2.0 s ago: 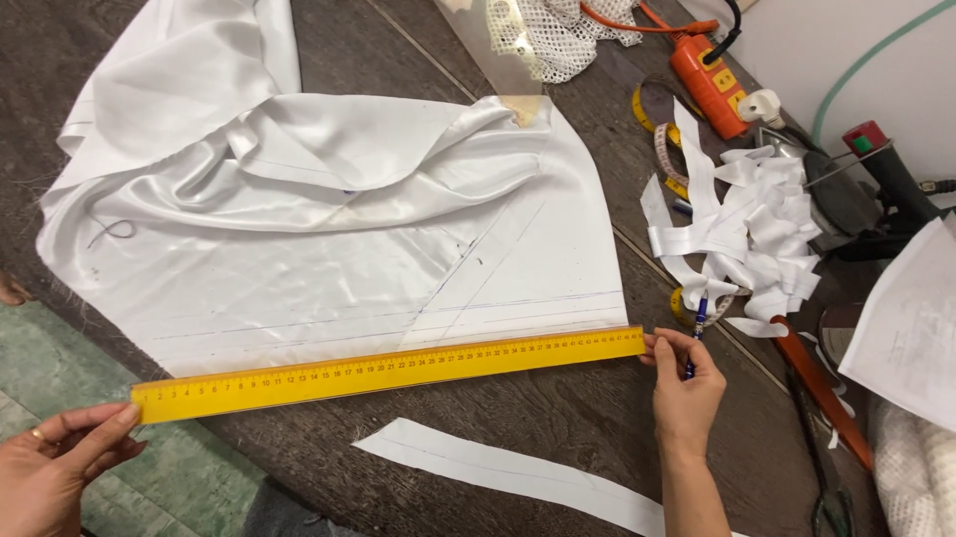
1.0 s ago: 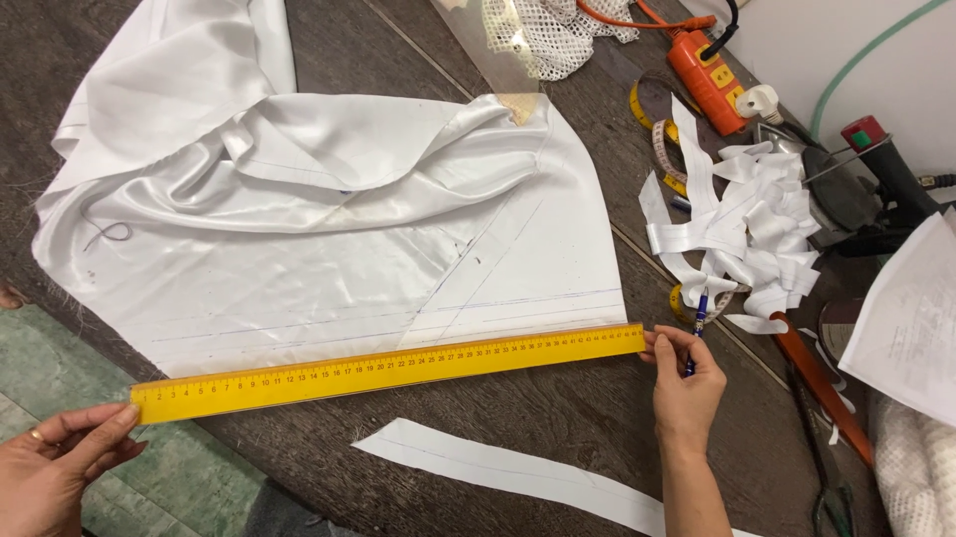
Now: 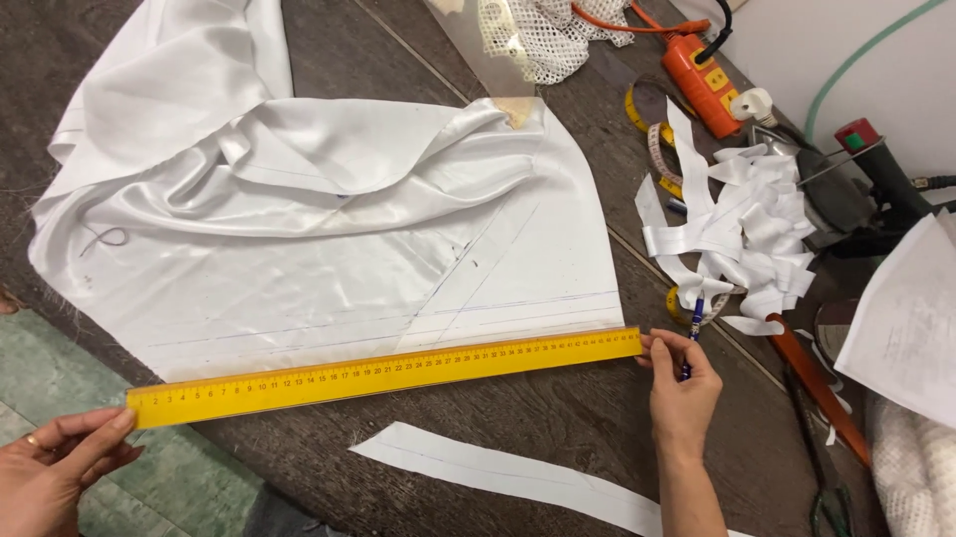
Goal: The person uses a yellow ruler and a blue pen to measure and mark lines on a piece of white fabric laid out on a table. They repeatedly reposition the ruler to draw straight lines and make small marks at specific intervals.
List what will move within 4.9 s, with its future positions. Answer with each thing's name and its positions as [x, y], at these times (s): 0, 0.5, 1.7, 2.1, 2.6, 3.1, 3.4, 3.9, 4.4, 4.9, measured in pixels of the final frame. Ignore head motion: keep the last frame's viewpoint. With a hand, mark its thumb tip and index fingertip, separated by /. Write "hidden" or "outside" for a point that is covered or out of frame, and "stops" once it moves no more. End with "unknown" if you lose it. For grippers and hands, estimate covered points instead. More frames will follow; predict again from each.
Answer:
yellow ruler: [409, 370] [418, 363] [408, 324] [404, 323] [406, 328] [406, 328] [406, 328] [407, 325] [413, 322] [402, 320]
blue pen: [693, 334] [693, 327] [678, 288] [671, 282] stops
left hand: [131, 409]/[123, 410] [133, 413]/[131, 411] [143, 354]/[132, 361] [133, 358]/[122, 367] [124, 365]/[115, 378] [123, 368]/[112, 383] [123, 370]/[115, 387] [133, 361]/[122, 366] [148, 348]/[143, 358] [139, 357]/[133, 358]
right hand: [657, 341]/[650, 335] [656, 333]/[654, 327] [643, 297]/[639, 291] [638, 293]/[632, 287] stops

